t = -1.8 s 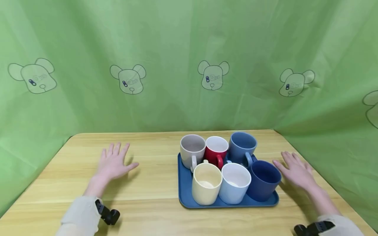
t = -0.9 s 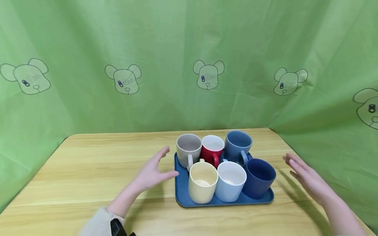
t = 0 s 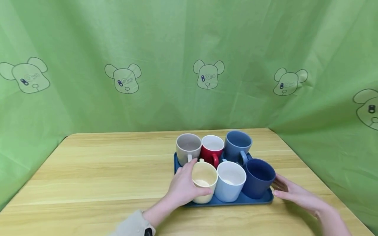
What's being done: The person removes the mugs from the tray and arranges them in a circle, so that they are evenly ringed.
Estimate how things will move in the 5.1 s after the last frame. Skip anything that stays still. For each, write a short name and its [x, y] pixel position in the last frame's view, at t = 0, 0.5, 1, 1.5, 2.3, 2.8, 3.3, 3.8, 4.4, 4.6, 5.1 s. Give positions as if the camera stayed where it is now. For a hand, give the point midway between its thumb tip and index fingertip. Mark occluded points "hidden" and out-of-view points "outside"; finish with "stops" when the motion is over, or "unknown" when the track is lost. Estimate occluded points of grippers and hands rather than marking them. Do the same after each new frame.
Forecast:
cream yellow mug: [203, 182] [204, 182] [205, 181] [197, 183] [130, 160] [124, 150] [127, 148] stops
left hand: [213, 172] [214, 172] [215, 171] [207, 171] [141, 150] [134, 140] [135, 138] [133, 134] [169, 140] [186, 147] [219, 163]

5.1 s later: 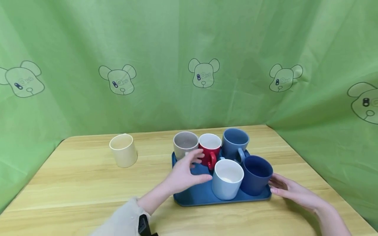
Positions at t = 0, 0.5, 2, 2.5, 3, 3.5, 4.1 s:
light blue mug with white interior: [227, 180] [228, 180] [231, 180] [227, 186] [178, 177] [123, 167] [93, 162]
left hand: [216, 161] [230, 170] [241, 171] [234, 175] [186, 169] [133, 159] [102, 152]

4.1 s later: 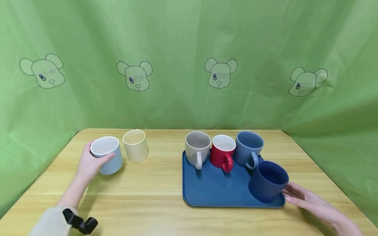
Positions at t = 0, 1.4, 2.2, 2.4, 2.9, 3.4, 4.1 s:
left hand: [116, 146] [116, 145] [169, 149] [195, 156] [240, 169] [264, 171] [276, 177]

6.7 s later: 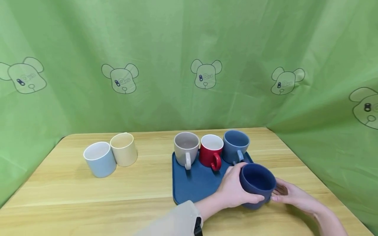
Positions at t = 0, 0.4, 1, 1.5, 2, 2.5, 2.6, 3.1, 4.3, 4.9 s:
navy blue mug: [257, 186] [233, 183] [191, 183] [154, 165] [149, 161] [148, 160] [147, 160] [147, 159] [140, 158] [139, 158]
left hand: [263, 178] [240, 174] [199, 174] [163, 159] [158, 153] [156, 153] [155, 153] [156, 152] [148, 154] [145, 154]

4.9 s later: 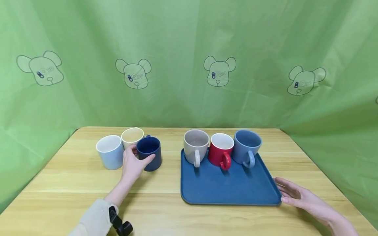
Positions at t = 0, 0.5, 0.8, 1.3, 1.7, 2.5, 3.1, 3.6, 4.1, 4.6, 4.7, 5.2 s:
gray mug: [196, 147] [196, 147] [196, 147] [196, 147] [196, 147] [195, 147] [183, 151] [144, 164] [103, 173] [95, 174] [95, 174] [98, 172]
left hand: [155, 150] [157, 145] [180, 147] [205, 155] [209, 157] [206, 157] [188, 166] [148, 185] [112, 192] [106, 189] [107, 189] [111, 187]

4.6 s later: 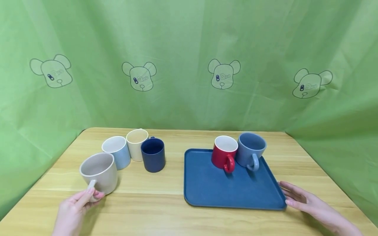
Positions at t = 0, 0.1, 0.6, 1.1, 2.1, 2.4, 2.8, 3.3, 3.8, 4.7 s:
left hand: [111, 188] [111, 188] [115, 187] [110, 185] [150, 160] [181, 158] [213, 156] [233, 158] [247, 164] [234, 162]

